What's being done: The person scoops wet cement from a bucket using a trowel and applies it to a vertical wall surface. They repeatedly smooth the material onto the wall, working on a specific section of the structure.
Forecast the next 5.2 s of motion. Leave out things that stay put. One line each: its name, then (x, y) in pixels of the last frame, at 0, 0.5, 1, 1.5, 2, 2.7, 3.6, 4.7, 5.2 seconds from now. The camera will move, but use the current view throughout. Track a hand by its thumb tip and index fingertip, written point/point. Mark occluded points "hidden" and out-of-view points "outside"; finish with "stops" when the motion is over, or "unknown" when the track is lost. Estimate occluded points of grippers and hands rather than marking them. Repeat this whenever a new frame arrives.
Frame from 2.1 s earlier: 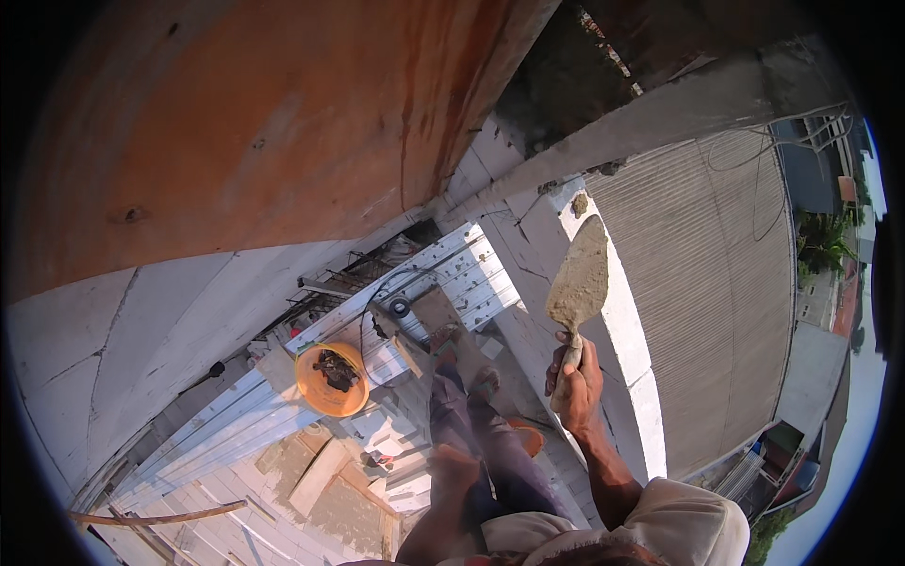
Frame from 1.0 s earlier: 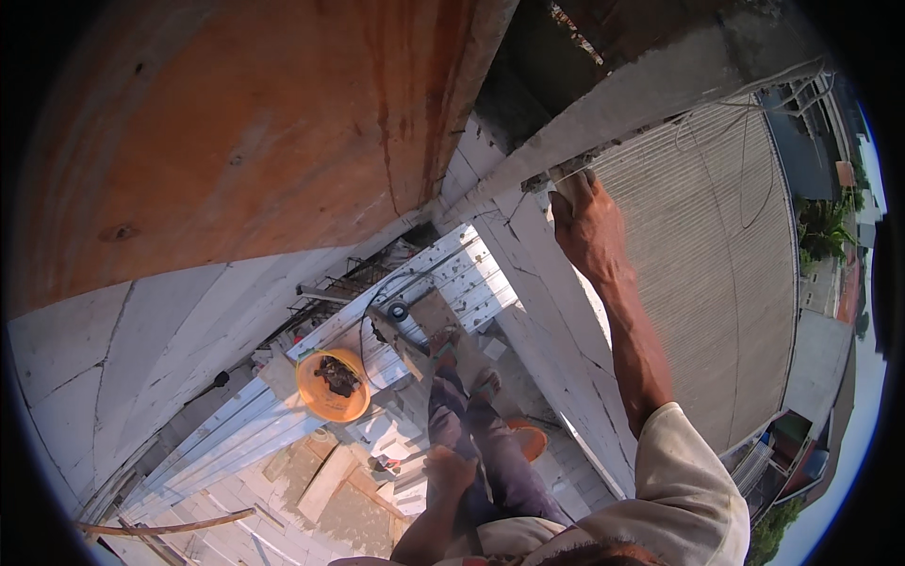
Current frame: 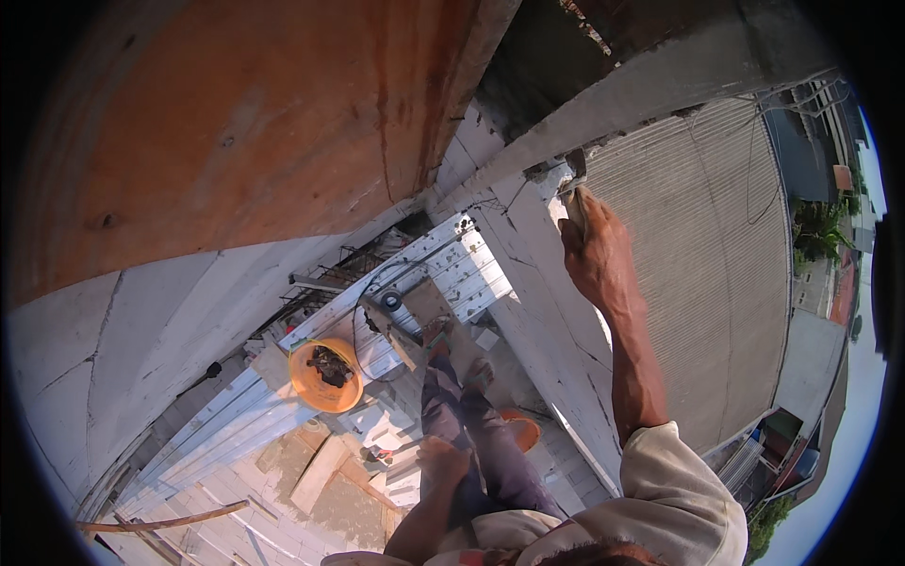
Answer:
pointed metal trowel: (574, 177) (586, 193) (573, 167) (452, 221) (470, 127) (464, 142) (452, 128) (612, 213) (581, 183)
right hand: (566, 216)/(572, 191) (590, 246)/(591, 217) (563, 225)/(576, 195) (417, 302)/(425, 292) (410, 124)/(421, 123) (431, 160)/(437, 160) (415, 138)/(415, 137) (609, 272)/(613, 272) (576, 242)/(576, 252)

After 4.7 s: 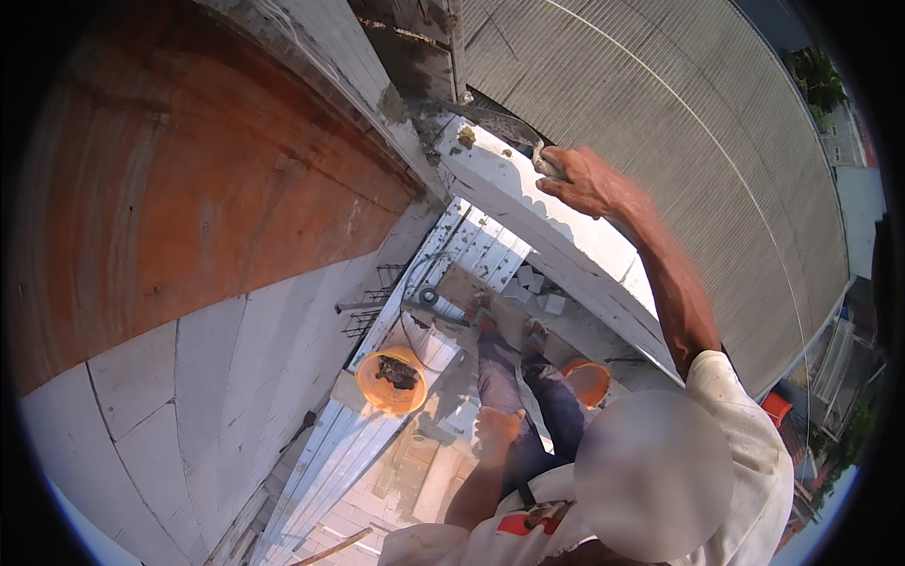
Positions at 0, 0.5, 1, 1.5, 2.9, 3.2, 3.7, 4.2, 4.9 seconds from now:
pointed metal trowel: (512, 132) (464, 124) (514, 145) (418, 203) (356, 131) (434, 271) (558, 315) hidden hidden
left hand: (521, 410)/(481, 409) (521, 410)/(483, 410) (520, 404)/(484, 404) (509, 394)/(481, 394) (456, 399)/(448, 408) (462, 396)/(458, 405) (483, 382)/(484, 392) (480, 384)/(476, 380) (476, 404)/(477, 399)
right hand: (536, 183)/(547, 181) (486, 173)/(497, 181) (554, 192)/(565, 190) (438, 274)/(446, 256) (332, 179)/(346, 172) (455, 327)/(460, 315) (575, 347)/(590, 336) unknown

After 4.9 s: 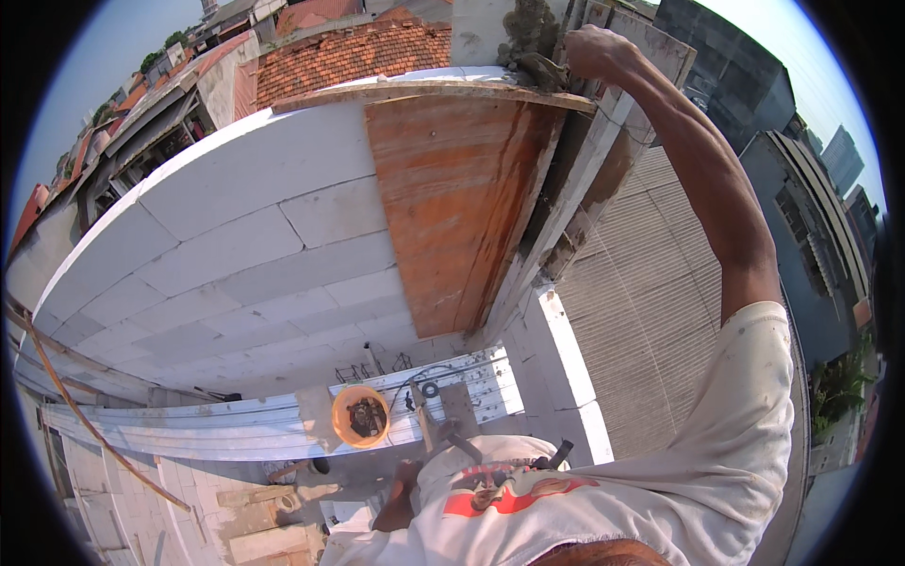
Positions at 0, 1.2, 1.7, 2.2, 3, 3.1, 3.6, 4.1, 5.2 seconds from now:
pointed metal trowel: (543, 69) hidden hidden (518, 410) (519, 425) (506, 418) (489, 426) (456, 431) (487, 460)
left hand: (422, 463)/(422, 462) (428, 459)/(426, 458) (424, 455)/(421, 461) (431, 473)/(429, 470) (441, 510)/(440, 508) (441, 515)/(442, 515) (459, 534)/(468, 531) (466, 528)/(470, 528) (413, 498)/(411, 503)
right hand: (581, 60)/(579, 60) (594, 66)/(595, 63) (592, 122)/(595, 115) (533, 427)/(537, 429) (546, 440)/(548, 433) (537, 436)/(538, 430) (511, 439)/(515, 434) (482, 453)/(482, 447) (502, 481)/(505, 475)

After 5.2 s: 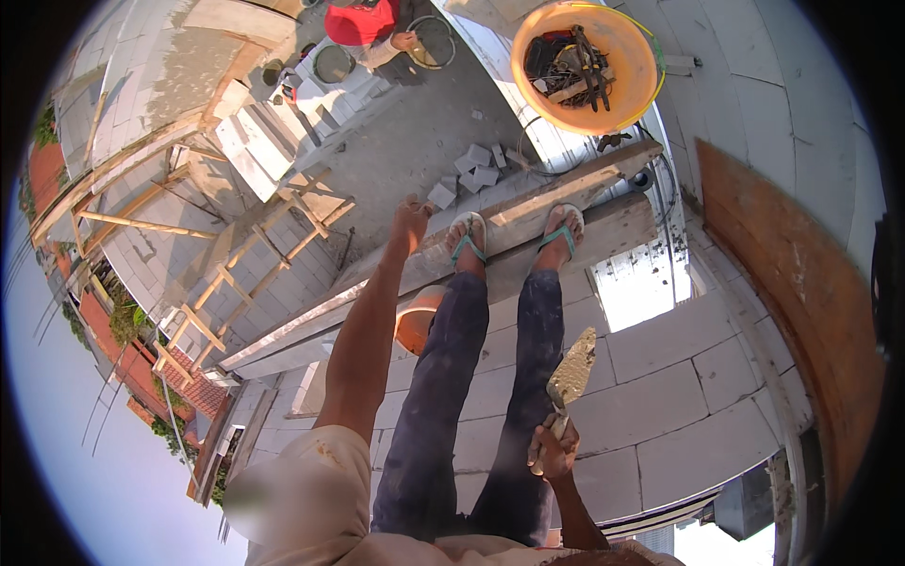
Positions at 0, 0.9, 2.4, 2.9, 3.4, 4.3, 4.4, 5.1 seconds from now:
pointed metal trowel: (568, 379) (571, 388) (563, 402) (573, 400) (585, 395) (609, 396) (612, 393) (643, 327)
dark cement bucket: (430, 42) (440, 107) (676, 283) stops
pale-rimmed cement bucket: (332, 64) (332, 64) (332, 64) (332, 64) (332, 64) (611, 236) (624, 241) (661, 235)
left hand: (432, 205)/(418, 199) (409, 110)/(388, 104) (658, 331)/(655, 313) (555, 250)/(553, 222) (412, 159)/(396, 114) (594, 270)/(551, 268) (606, 275)/(563, 273) (654, 267)/(630, 248)
right hand: (540, 428)/(549, 425) (536, 439)/(545, 438) (533, 433)/(534, 431) (543, 433)/(542, 429) (552, 436)/(554, 431) (588, 433)/(570, 430) (595, 429)/(574, 426) (632, 355)/(630, 358)

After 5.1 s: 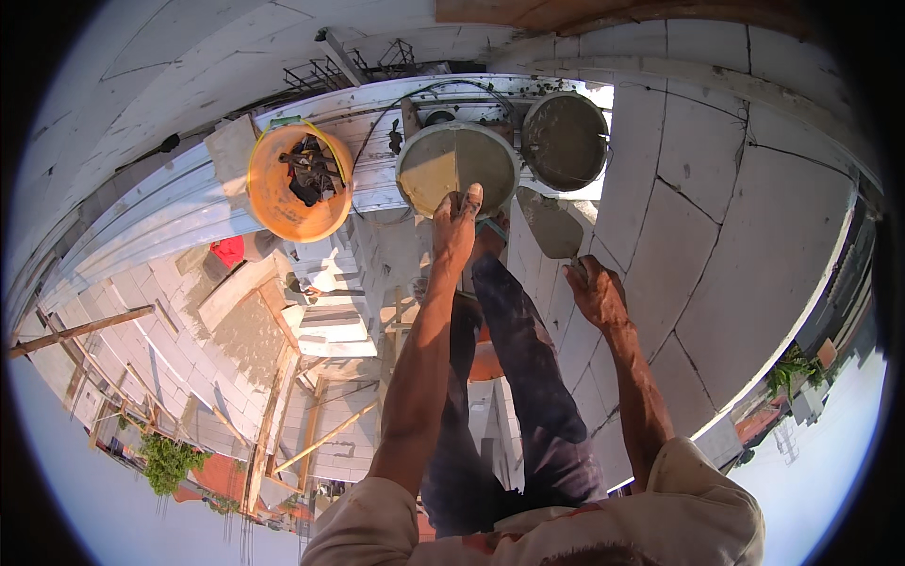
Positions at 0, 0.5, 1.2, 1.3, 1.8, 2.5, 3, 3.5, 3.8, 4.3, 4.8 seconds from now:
pointed metal trowel: (554, 231) (570, 238) (542, 200) (526, 196) (511, 196) (492, 210) (581, 334) hidden hidden hidden (560, 170)
pale-rimmed cement bucket: (457, 171) (476, 177) (485, 185) stops
left hand: (484, 196)/(470, 199) (542, 208)/(515, 221) (438, 205)/(433, 186) (434, 198)/(431, 178) (433, 195)/(423, 176) (406, 221)/(391, 203) (394, 351)/(391, 351) (351, 308)/(352, 314) (317, 348)/(319, 347) (419, 365)/(416, 363) (464, 377)/(417, 360)
right hand: (567, 267)/(580, 263) (578, 276)/(591, 280) (557, 230)/(565, 220) (537, 222)/(543, 212) (507, 206)/(515, 203) (523, 233)/(529, 222) (611, 389)/(625, 357) unknown

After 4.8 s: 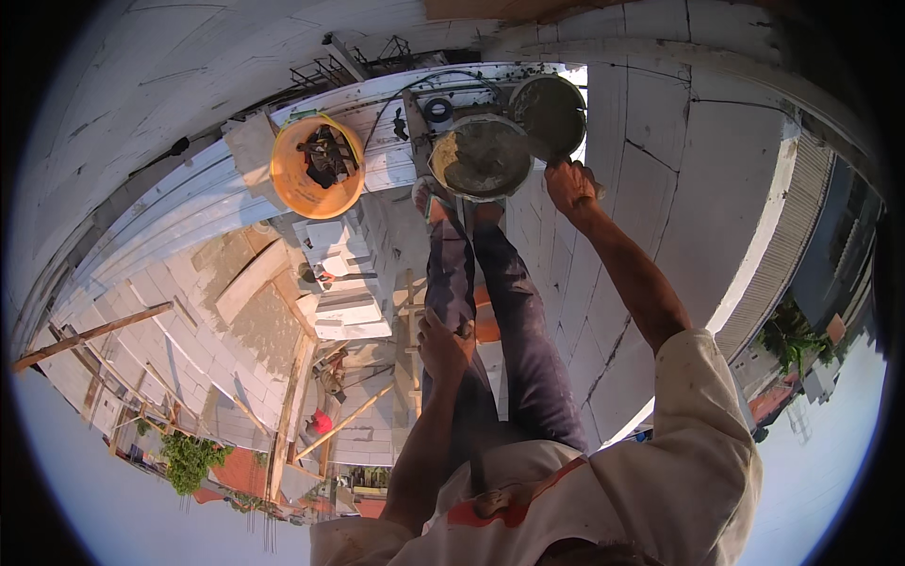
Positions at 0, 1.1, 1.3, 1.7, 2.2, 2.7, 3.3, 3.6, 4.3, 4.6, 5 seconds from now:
pointed metal trowel: (540, 141) (488, 169) (486, 173) (492, 182) (612, 534) hidden (560, 246) (527, 138) (518, 104) (574, 197) (559, 309)
pale-rimmed cement bucket: (481, 157) (481, 157) (481, 157) (481, 157) (481, 157) (481, 157) (481, 157) (481, 157) (480, 191) (494, 349) (484, 439)
left hand: (470, 324)/(428, 312) (460, 334)/(430, 317) (459, 334)/(430, 317) (457, 321)/(425, 306) (442, 290)/(417, 269) (399, 287)/(383, 278) (441, 281)/(423, 271) (463, 217)/(458, 211) (462, 239)/(452, 220) (451, 386)/(440, 358) (460, 435)/(466, 431)
right hand: (549, 172)/(554, 173) (511, 178)/(512, 169) (510, 184)/(511, 173) (526, 207)/(527, 195) (648, 543)/(689, 468) unknown

